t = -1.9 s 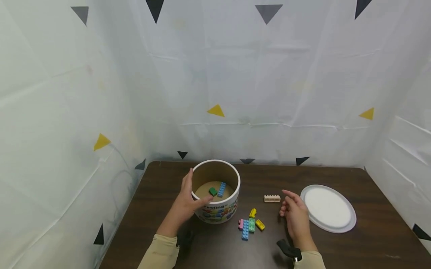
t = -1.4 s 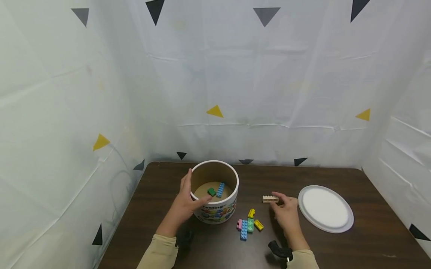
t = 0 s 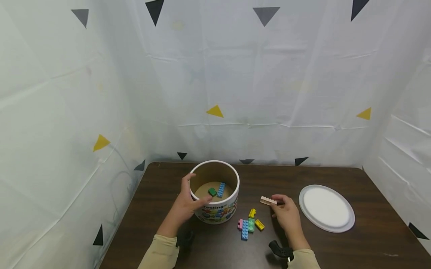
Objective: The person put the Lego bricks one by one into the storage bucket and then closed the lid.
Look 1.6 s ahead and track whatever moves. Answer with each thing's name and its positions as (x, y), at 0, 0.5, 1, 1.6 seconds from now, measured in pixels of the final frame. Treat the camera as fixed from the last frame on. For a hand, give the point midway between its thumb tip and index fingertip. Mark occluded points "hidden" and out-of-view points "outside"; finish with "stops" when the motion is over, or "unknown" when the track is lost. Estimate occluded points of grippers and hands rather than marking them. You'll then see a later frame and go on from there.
long beige Lego brick: (268, 201) (267, 197) (274, 193) (247, 178)
right hand: (270, 198) (270, 194) (276, 192) (253, 178)

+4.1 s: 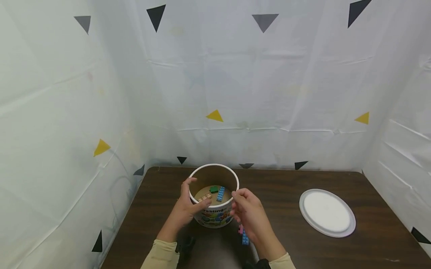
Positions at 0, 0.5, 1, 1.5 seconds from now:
right hand: (234, 192) (263, 212) (258, 222) (257, 225)

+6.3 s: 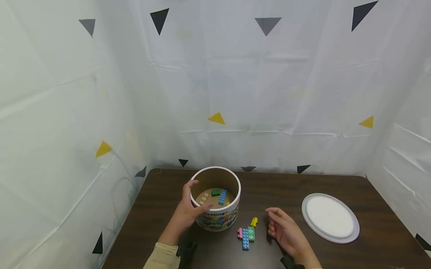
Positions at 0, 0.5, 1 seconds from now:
right hand: (266, 207) (257, 212) (256, 213)

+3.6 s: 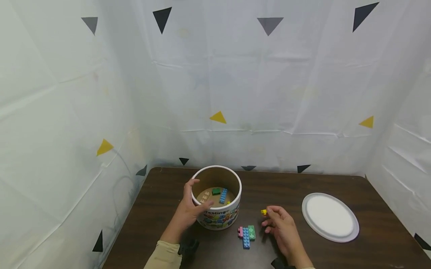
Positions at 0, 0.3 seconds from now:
yellow sloped Lego brick: (264, 211) (251, 195)
right hand: (265, 204) (254, 189)

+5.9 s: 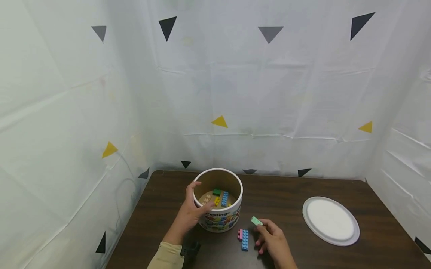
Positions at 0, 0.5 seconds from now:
light green Lego brick: (257, 222) (258, 206)
right hand: (256, 219) (261, 203)

